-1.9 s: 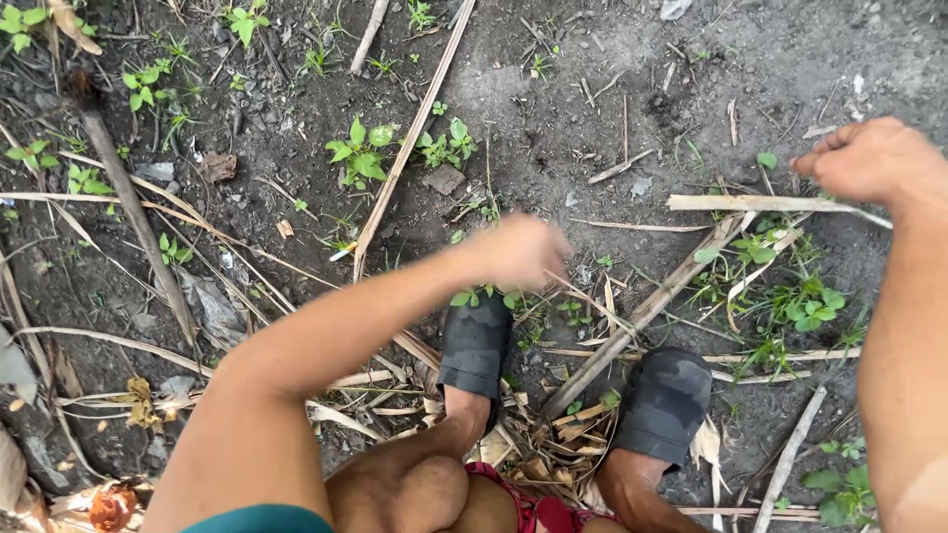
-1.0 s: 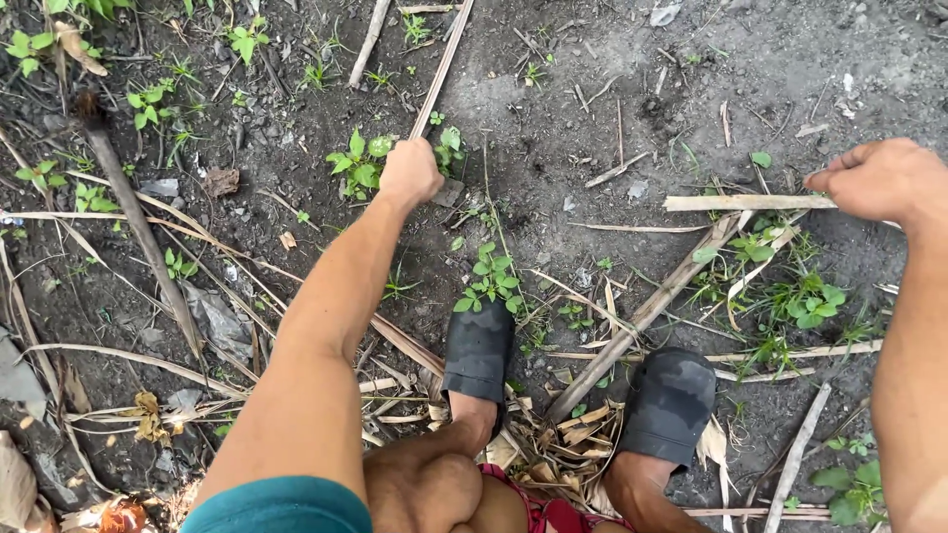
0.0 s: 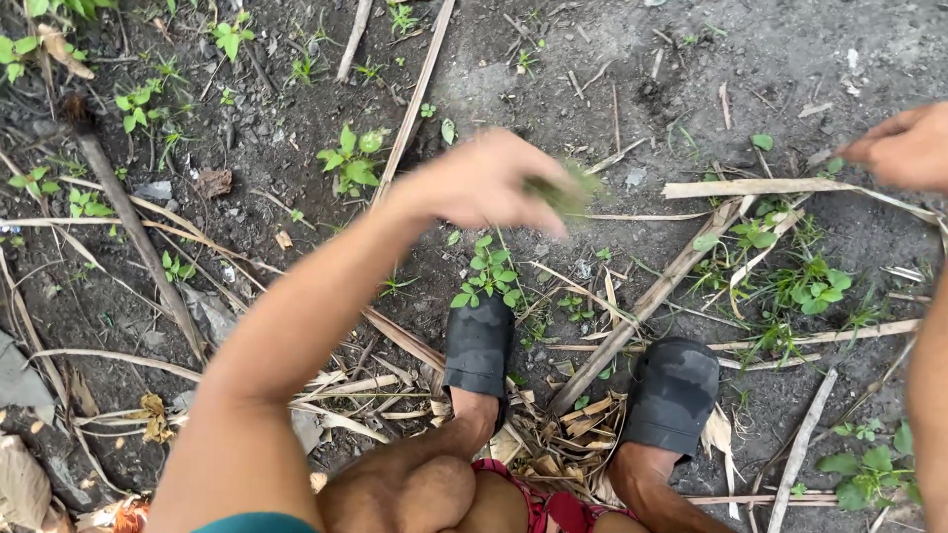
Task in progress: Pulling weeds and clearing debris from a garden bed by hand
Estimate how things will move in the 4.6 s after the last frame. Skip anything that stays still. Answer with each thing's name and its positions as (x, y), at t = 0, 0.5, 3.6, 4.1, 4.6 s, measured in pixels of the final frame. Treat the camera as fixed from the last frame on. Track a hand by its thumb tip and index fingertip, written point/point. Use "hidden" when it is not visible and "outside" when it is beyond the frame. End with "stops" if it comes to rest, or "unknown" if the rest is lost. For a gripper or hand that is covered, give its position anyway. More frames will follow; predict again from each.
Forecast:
cigarette: (341, 258) (341, 258) (334, 257) (278, 260) hidden
left hand: (543, 214)/(566, 186) (480, 218)/(476, 212) (361, 274)/(354, 254) (322, 270)/(307, 254) unknown
right hand: (858, 155)/(842, 141) (875, 164)/(879, 164) unknown

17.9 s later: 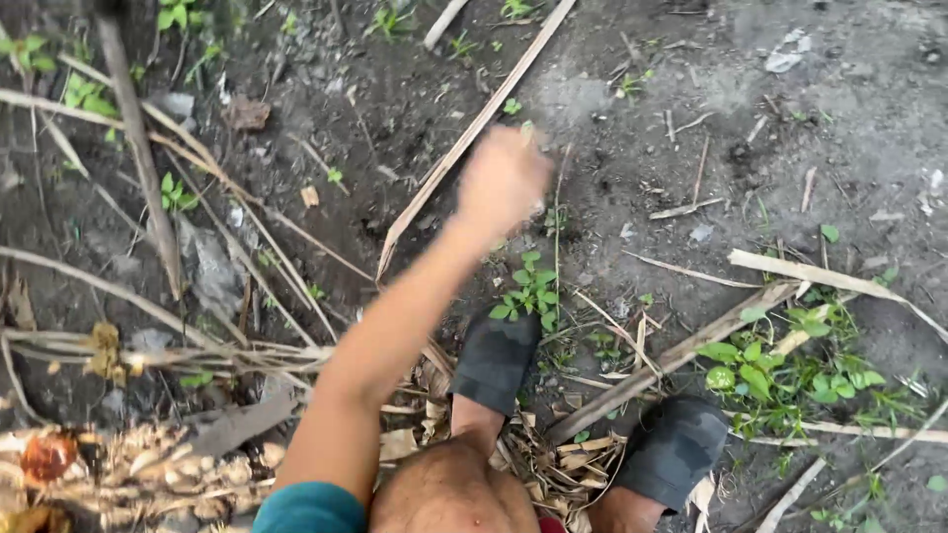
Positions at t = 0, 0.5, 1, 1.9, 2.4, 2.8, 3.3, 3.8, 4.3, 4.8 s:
small sparse weed sprig: (633, 84) (633, 84) (633, 84) (628, 60) (629, 64) (801, 144) hidden hidden hidden hidden
left hand: (551, 158)/(540, 170) (511, 106)/(504, 112) (494, 124)/(509, 134) (578, 344)/(579, 343) (572, 345)/(574, 338) (573, 343)/(577, 337) (542, 331)/(545, 327) (498, 274)/(508, 273) (460, 170)/(436, 141) (465, 165)/(450, 157)

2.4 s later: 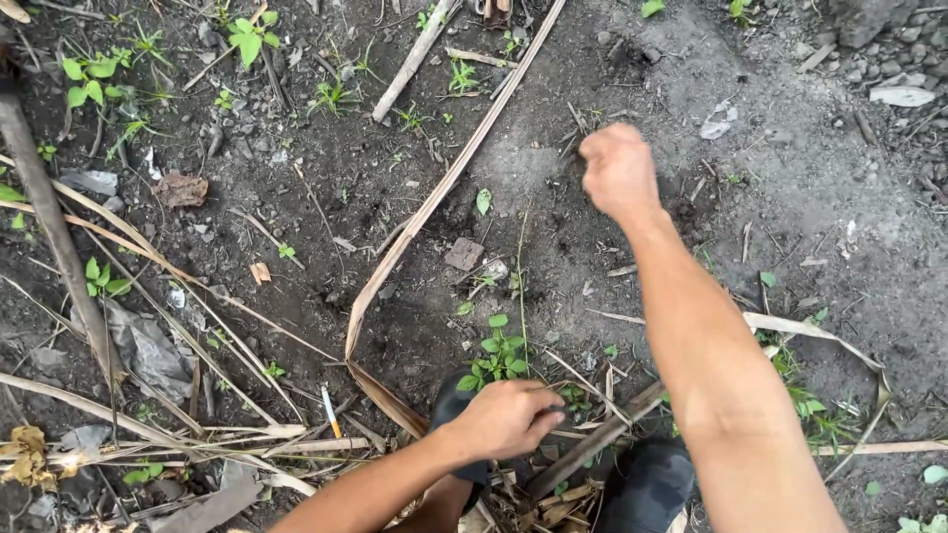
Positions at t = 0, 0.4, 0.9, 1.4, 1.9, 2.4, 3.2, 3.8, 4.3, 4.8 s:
small sparse weed sprig: (592, 136) (759, 217) hidden hidden hidden hidden hidden hidden hidden hidden
thin grass tuft: (410, 118) (410, 118) (410, 118) (410, 118) (410, 118) (410, 118) (451, 79) (426, 122) (445, 98) (634, 190)
left hand: (563, 418)/(563, 407) (563, 415)/(565, 405) (532, 408)/(534, 400) (484, 356)/(493, 352) (433, 242)/(405, 215) (435, 233)/(419, 224) (176, 298)/(165, 302) (211, 358)/(199, 353) (219, 336)/(209, 338) (266, 266)/(259, 267)
right hand: (599, 156)/(579, 163) (753, 251)/(774, 239) (605, 122)/(599, 123) (706, 216)/(729, 228) (909, 398)/(934, 363) outside (457, 100)/(460, 85) (422, 137)/(417, 119) (445, 111)/(455, 106) (514, 104)/(529, 77)

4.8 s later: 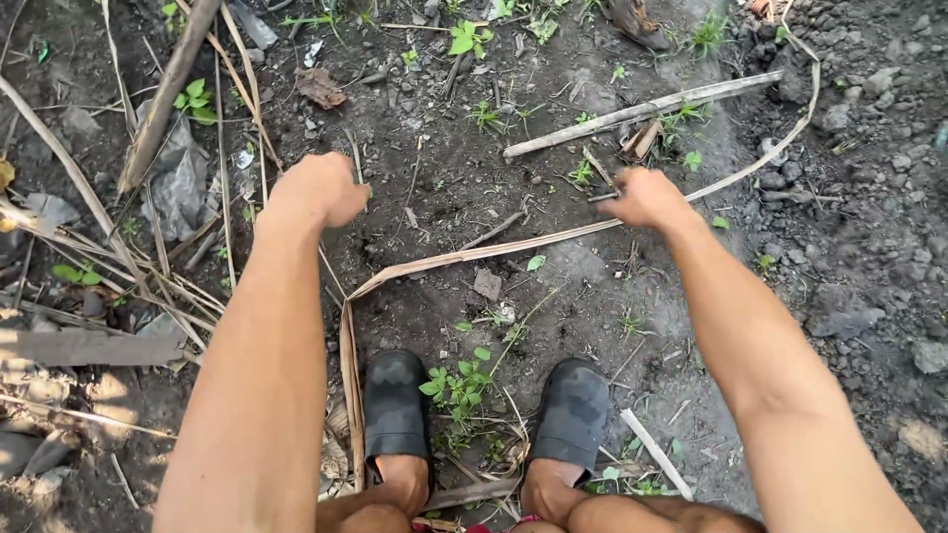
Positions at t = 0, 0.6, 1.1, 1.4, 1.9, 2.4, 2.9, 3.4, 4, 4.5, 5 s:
bright green grass tuft: (581, 175) (584, 171) (621, 316) stops
small round-leaved seedling: (692, 160) (692, 160) (692, 160) (692, 160) (681, 165) (647, 238) (638, 235) stops
left hand: (364, 193)/(348, 187) (290, 230)/(267, 224) (333, 205)/(316, 196) (331, 207)/(308, 187) (320, 214)/(298, 196) (340, 207)/(319, 184) (306, 223)/(287, 211) (299, 220)/(280, 210) (281, 218)/(261, 207) (296, 212)/(277, 200) (287, 224)/(267, 216)
right hand: (597, 210)/(616, 200) (590, 179)/(591, 181) (669, 254)/(666, 252) (674, 169)/(696, 143) (694, 179)/(675, 179) (659, 215)/(661, 201) (668, 119)/(666, 126) (695, 119)/(689, 126) (674, 115)/(688, 114) (675, 120)/(667, 120) (705, 113)/(700, 113)

